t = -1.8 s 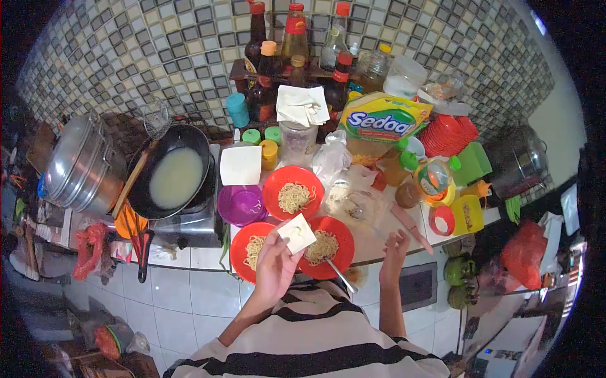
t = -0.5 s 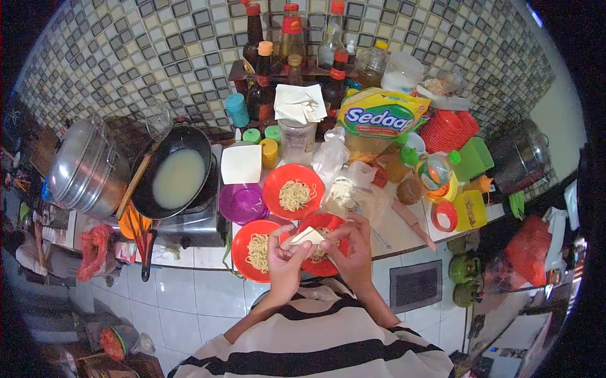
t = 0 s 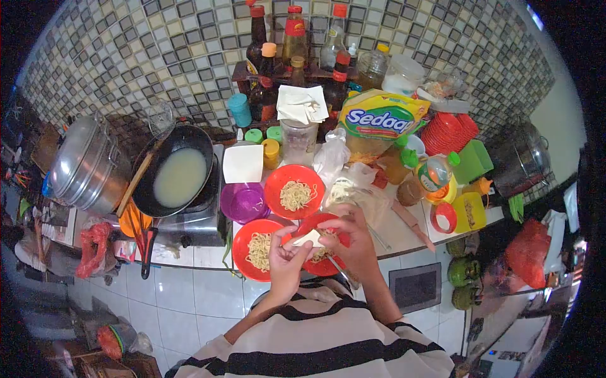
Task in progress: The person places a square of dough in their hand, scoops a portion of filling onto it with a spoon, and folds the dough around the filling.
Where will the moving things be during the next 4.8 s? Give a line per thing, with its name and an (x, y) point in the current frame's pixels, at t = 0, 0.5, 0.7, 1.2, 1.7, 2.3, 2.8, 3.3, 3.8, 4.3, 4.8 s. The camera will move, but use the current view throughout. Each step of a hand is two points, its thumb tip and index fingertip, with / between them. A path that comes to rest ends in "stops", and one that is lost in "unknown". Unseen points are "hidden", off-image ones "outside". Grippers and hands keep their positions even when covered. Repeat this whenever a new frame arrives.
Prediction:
small square dough wrapper: (307, 240) (305, 243) (303, 244) (296, 232) (302, 93) (303, 99) hidden hidden hidden hidden hidden
small square dough wrapper: hidden hidden hidden hidden hidden hidden hidden hidden hidden (405, 236) (327, 250)
left hand: (307, 243)/(294, 228) (313, 247)/(297, 230) (310, 248)/(293, 230) (298, 246)/(280, 225) (273, 245)/(270, 232) (256, 236)/(257, 228) (210, 215)/(210, 214) (255, 228)/(255, 231) (251, 237)/(253, 239) (280, 240)/(284, 239) (317, 252)/(329, 251)
right hand: (323, 241)/(326, 229) (320, 244)/(324, 238) (317, 245)/(320, 239) (308, 230)/(312, 222) (301, 89)/(306, 86) (314, 80)/(308, 78) (417, 226)/(417, 220) (403, 245)/(410, 241) (389, 244)/(403, 238) (396, 237)/(409, 229) (331, 271)/(334, 260)

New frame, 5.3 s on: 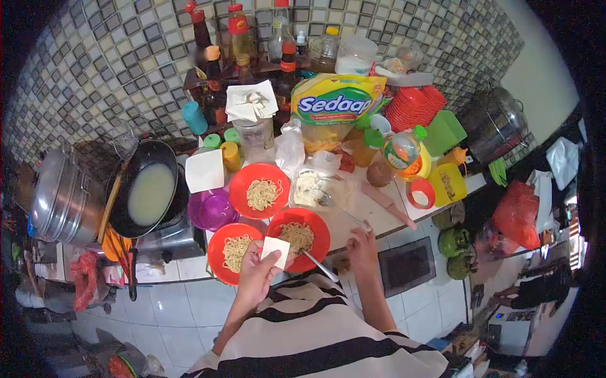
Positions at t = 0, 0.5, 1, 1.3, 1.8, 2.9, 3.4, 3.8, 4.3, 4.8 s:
small square dough wrapper: (276, 251) (277, 262) (287, 269) (287, 270) (287, 270) (287, 245) (290, 237) stops
metal spoon: (345, 213) (359, 198) (362, 205) (358, 206) (361, 200) (355, 198) (339, 230) (329, 253) (324, 254) (355, 204)
left hand: (275, 252)/(273, 245) (277, 263)/(273, 254) (289, 271)/(289, 263) (290, 272)/(290, 264) (282, 267)/(287, 264) (280, 255)/(282, 236) (286, 251)/(283, 226) (286, 250)/(285, 228) stops
right hand: (362, 228)/(360, 223) (370, 202)/(368, 198) (384, 197)/(378, 199) (388, 197)/(379, 200) (394, 197)/(383, 198) (387, 199)/(381, 199) (381, 221)/(367, 225) (349, 268)/(349, 262) (343, 276)/(341, 266) (403, 204)/(389, 202)

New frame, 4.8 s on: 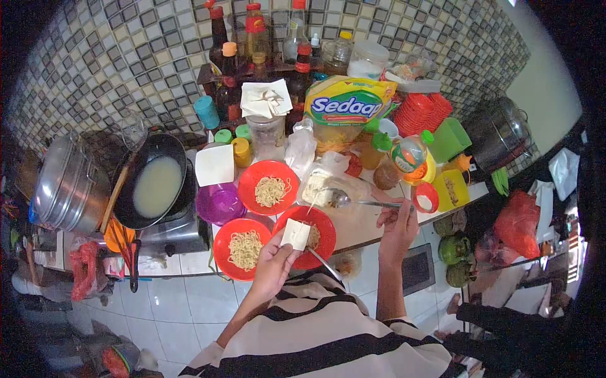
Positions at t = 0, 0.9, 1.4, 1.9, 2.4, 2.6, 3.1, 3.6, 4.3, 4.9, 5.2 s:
metal spoon: (365, 202) (352, 203) (359, 196) (342, 223) (335, 240) (332, 241) (334, 242) (359, 211) (363, 208) (364, 201) (361, 206)
right hand: (410, 204)/(396, 202) (380, 203)/(372, 203) (393, 200)/(386, 199) (378, 211)/(368, 214) (363, 247)/(360, 242) (348, 254)/(349, 248) (348, 261)/(351, 255) (405, 218)/(392, 215) (391, 202)/(383, 205) (396, 204)/(388, 204) (404, 200)/(394, 201)

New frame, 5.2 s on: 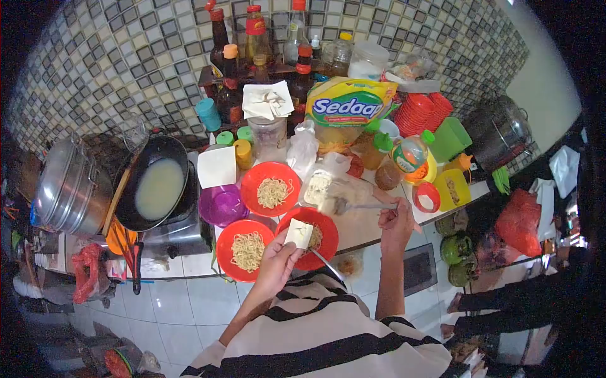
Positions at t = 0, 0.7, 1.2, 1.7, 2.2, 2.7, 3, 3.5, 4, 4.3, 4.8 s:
metal spoon: (364, 206) (339, 245) (343, 247) (338, 243) (372, 205) (362, 206) (361, 207) (358, 204) (366, 194) (366, 195) (340, 228)
right hand: (406, 200)/(395, 201) (354, 255)/(356, 251) (355, 263)/(357, 257) (356, 253)/(356, 247) (416, 202)/(403, 204) (386, 205)/(380, 207) (391, 202)/(382, 205) (388, 195)/(382, 197) (398, 198)/(390, 197) (399, 199)/(391, 197) (382, 222)/(365, 224)

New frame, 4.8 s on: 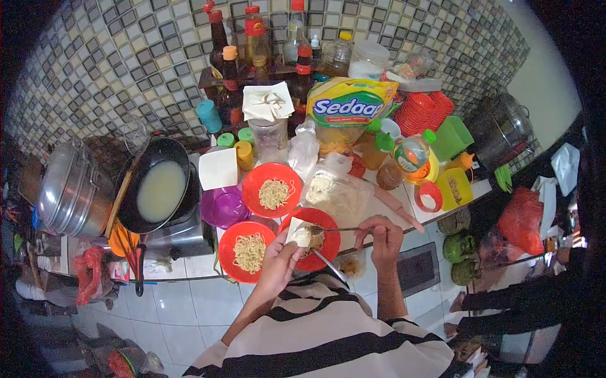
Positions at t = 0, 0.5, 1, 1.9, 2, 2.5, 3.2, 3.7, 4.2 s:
small square dough wrapper: (299, 232) (300, 233) (296, 233) (291, 235) (293, 235) (295, 234) (296, 235) (298, 235) (245, 226)
metal spoon: (341, 230) (341, 239) (369, 205) (355, 223) stops
left hand: (295, 244)/(297, 225) (296, 244)/(299, 228) (291, 246)/(293, 227) (276, 235)/(289, 227) (279, 235)/(291, 227) (293, 242)/(299, 231) (293, 239)/(300, 233) (294, 238)/(299, 234) (232, 230)/(232, 228)
right hand: (383, 223)/(366, 225) (366, 257)/(360, 249) (411, 211)/(397, 209) (367, 231)/(384, 221) (345, 240)/(357, 225) (309, 242)/(308, 236) (307, 241)/(313, 230) (306, 242)/(310, 234) (321, 238)/(322, 231)

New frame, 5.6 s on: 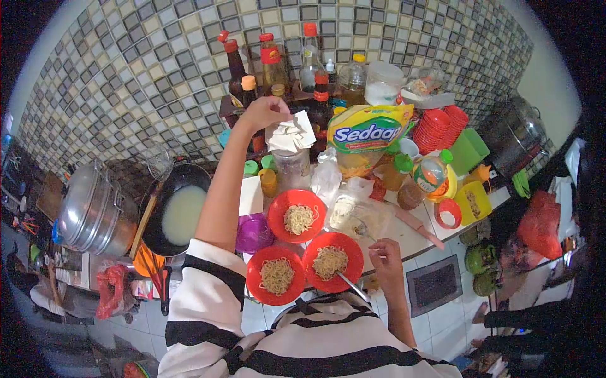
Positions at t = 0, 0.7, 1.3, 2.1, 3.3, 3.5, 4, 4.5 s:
pink knife: (418, 225) (418, 225) (417, 223) (456, 244) (426, 247) (429, 243) (425, 246) (426, 254)
large dough sheet: (250, 196) (244, 197) (250, 192) (429, 245) (415, 235) stops
left hand: (289, 115)/(288, 117) (234, 197)/(219, 195) (231, 184)/(226, 183) (436, 257)/(424, 247) (417, 244)/(415, 228) stops
right hand: (372, 254)/(374, 249) (428, 243)/(430, 241) (427, 241)/(431, 230) (464, 269)/(461, 275) (432, 280)/(435, 275) (435, 274)/(438, 274) (432, 282)/(432, 273) (431, 290)/(434, 281)

